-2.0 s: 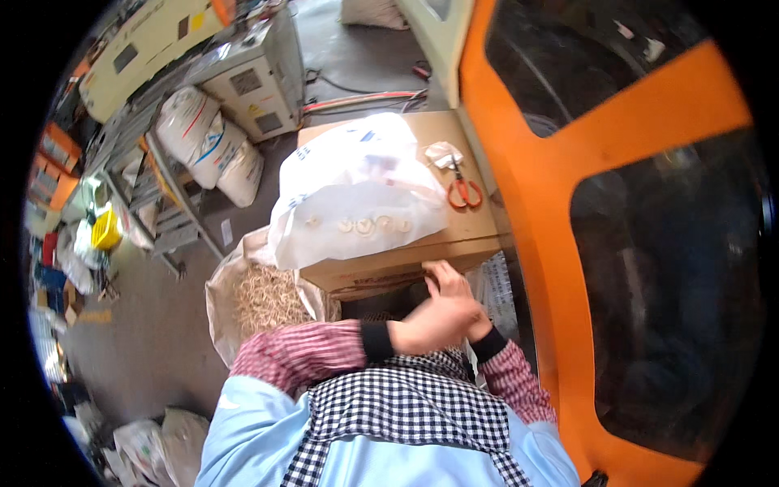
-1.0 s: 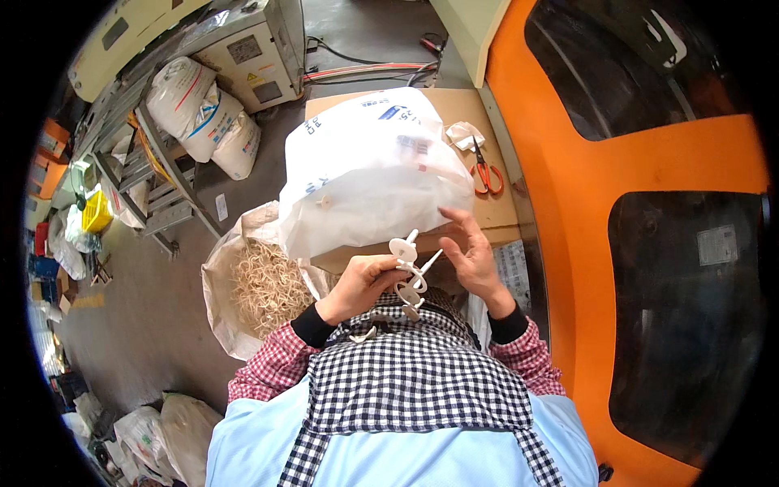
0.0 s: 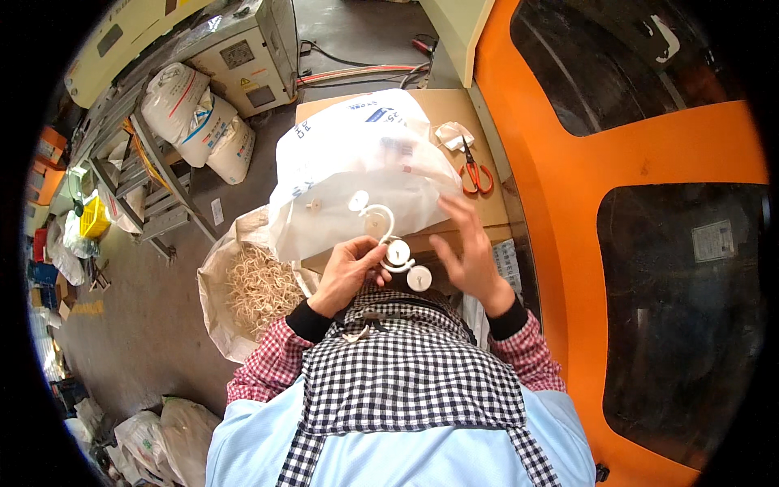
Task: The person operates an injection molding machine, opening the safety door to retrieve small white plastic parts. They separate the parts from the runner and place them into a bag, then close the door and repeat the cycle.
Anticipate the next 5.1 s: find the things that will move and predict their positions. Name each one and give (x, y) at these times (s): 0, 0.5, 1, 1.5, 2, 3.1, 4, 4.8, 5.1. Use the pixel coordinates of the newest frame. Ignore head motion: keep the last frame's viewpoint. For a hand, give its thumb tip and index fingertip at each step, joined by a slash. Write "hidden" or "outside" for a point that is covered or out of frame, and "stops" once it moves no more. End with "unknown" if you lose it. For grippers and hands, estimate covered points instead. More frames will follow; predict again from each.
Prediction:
white plastic runner with round parts: (388, 240) (388, 246) (382, 240) (330, 237) (356, 253) (345, 257) (340, 264) (315, 253) (322, 255)
left hand: (383, 248)/(391, 254) (387, 252)/(393, 249) (387, 251)/(392, 251) (342, 245)/(347, 245) (360, 259)/(370, 262) (346, 269)/(347, 257) (340, 258)/(353, 259) (325, 251)/(339, 254) (334, 255)/(345, 260)
right hand: (439, 240)/(440, 207) (438, 258)/(429, 243) (434, 252)/(431, 252) (377, 219)/(370, 212) (378, 270)/(370, 254) (350, 219)/(338, 212) (376, 271)/(366, 243) (353, 246)/(343, 237) (365, 260)/(360, 262)

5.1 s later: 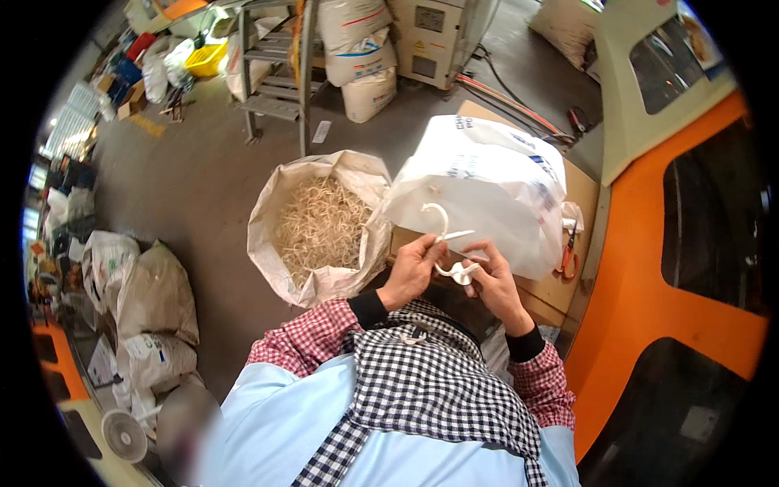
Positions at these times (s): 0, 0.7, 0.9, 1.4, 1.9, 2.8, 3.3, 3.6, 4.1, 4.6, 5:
white plastic runner with round parts: (441, 239) (329, 240) (298, 236) hidden hidden hidden hidden hidden hidden hidden hidden
orange sliding safety door with windows: (655, 402) (655, 402) (655, 402) (655, 402) (655, 402) (655, 402) hidden hidden hidden (742, 310) (729, 348)
white plastic bag with blue print: (481, 192) (481, 192) (481, 192) (504, 194) (504, 197) (576, 283) stops
left hand: (442, 244)/(446, 255) (336, 249)/(337, 249) (315, 243)/(299, 235) (434, 187)/(434, 187) (409, 204)/(411, 199) (536, 314)/(558, 302) (530, 399)/(539, 404) (552, 404)/(561, 410) (579, 454)/(609, 444) (648, 340)/(663, 317) (658, 350)/(682, 330)
right hand: (466, 266)/(460, 265) (500, 200)/(488, 208) (477, 221)/(490, 212) (448, 248)/(443, 228) (468, 157)/(463, 144) (507, 307)/(514, 299) outside outside (552, 462)/(571, 475) (550, 447)/(556, 446) (546, 451)/(550, 451)

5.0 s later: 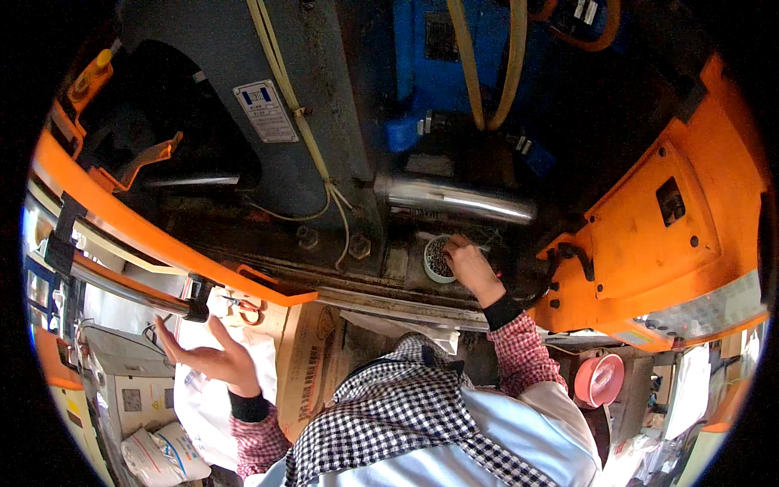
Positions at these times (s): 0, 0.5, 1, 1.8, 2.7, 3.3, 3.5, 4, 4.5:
white plastic runner with round parts: hidden hidden (449, 40) (449, 40) (382, 52) (243, 326) (230, 384) (230, 384) hidden
bunch of small metal inserts: (447, 253) (431, 262) (432, 257) (417, 260) hidden hidden (280, 401) (344, 263) (354, 267)
left hand: (200, 316)/(162, 324) (423, 242)/(439, 248) (427, 251)/(436, 249) (415, 258)/(422, 258) (300, 365)/(310, 362) (278, 415)/(285, 410) (269, 392)/(282, 394) (334, 254)/(346, 272) (347, 262)/(358, 256)
right hand: (449, 257)/(449, 250) (443, 258)/(440, 251) (455, 258)/(451, 251) (399, 78)/(400, 76) (423, 68)/(422, 69) (254, 394)/(248, 386) (282, 395)/(278, 388) (355, 264)/(352, 257) (390, 58)/(395, 60)

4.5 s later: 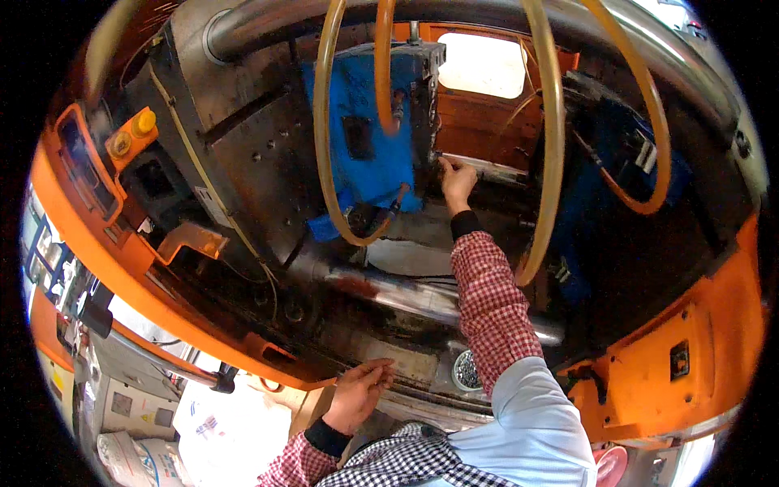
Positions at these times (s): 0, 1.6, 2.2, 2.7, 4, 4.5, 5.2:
bunch of small metal inserts: (385, 371) (383, 352) hidden hidden hidden hidden (380, 357)
left hand: (379, 367)/(390, 361) (376, 334)/(392, 341) (361, 354)/(374, 358) (362, 354)/(375, 353) (348, 356)/(369, 363) (344, 358)/(364, 363) (368, 345)/(381, 358)
right hand: (443, 158)/(448, 160) (390, 343)/(389, 335) (438, 137)/(442, 129) (437, 153)/(449, 126) (437, 116)/(438, 114) (431, 121)/(432, 111) (382, 360)/(383, 349)

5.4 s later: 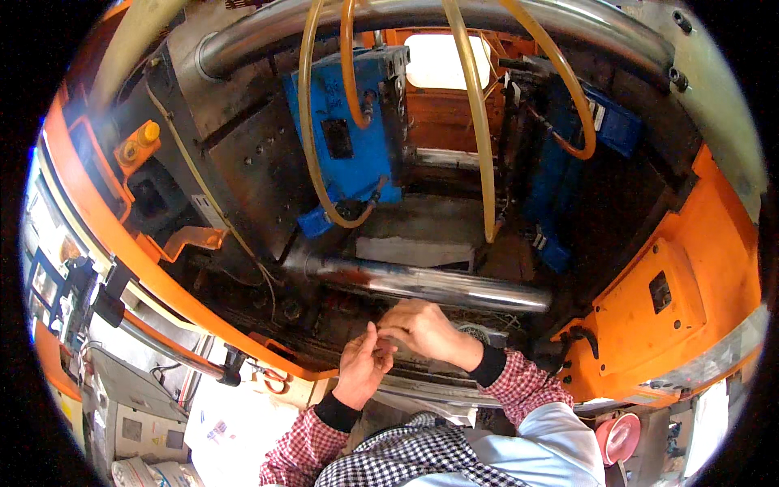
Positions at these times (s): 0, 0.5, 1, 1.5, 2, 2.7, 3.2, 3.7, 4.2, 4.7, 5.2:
white plastic runner with round parts: hidden hidden hidden hidden hidden (249, 442) (249, 442) (249, 442) (264, 440) outside outside
orange sliding safety door with windows: (134, 278) (134, 278) (134, 278) (134, 278) (128, 248) (297, 249) (402, 286) (320, 311) stops
left hand: (367, 323)/(388, 333) (341, 347)/(368, 353) (339, 349)/(363, 352) (209, 386)/(171, 389) (223, 354)/(230, 357) (533, 454)/(542, 424) (597, 449)/(618, 417) (363, 442)/(359, 427) outside outside outside
right hand: (388, 334)/(386, 325) (410, 102)/(414, 101) (400, 95)/(403, 88) (415, 122)/(419, 98) (391, 429)/(392, 421) (413, 431)/(416, 428) (428, 427)/(429, 425) (316, 440)/(308, 434) (260, 427)/(254, 417) (279, 456)/(280, 460) (296, 486)/(291, 482)

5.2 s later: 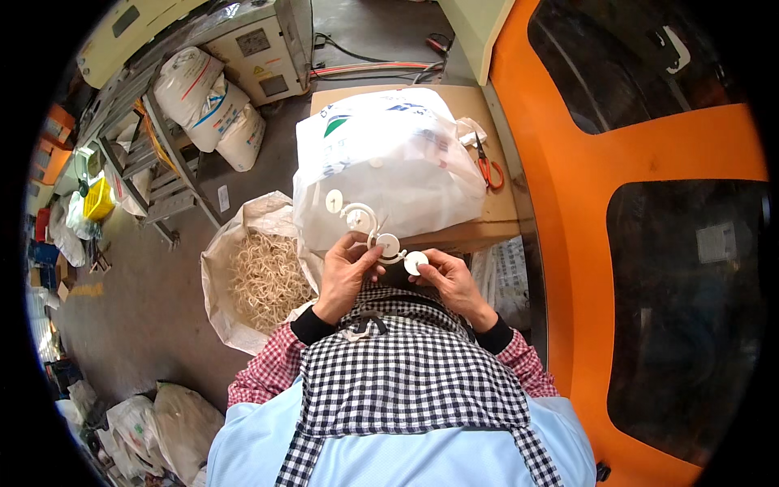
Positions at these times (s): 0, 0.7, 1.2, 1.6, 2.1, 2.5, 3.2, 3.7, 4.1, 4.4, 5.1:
white plastic runner with round parts: (374, 235) (356, 227) (375, 240) (386, 249) (368, 241) (375, 237) (351, 227) (385, 244) (377, 243) (360, 243) (332, 230)
left hand: (378, 249)/(378, 240) (371, 247)/(372, 238) (383, 258)/(387, 256) (386, 258)/(393, 259) (373, 248)/(381, 252) (360, 253)/(364, 236) (356, 248)/(357, 240) (372, 257)/(378, 248) (367, 246)/(388, 252) (363, 252)/(368, 248) (344, 235)/(348, 235)
right hand: (417, 271)/(410, 260) (408, 178)/(400, 194) (400, 260)/(392, 244) (408, 270)/(409, 266) (397, 264)/(384, 255) (381, 215)/(382, 232) (408, 164)/(402, 186) (392, 221)/(379, 208) (386, 245)/(383, 216) (402, 245)/(405, 239) (382, 216)/(376, 231)

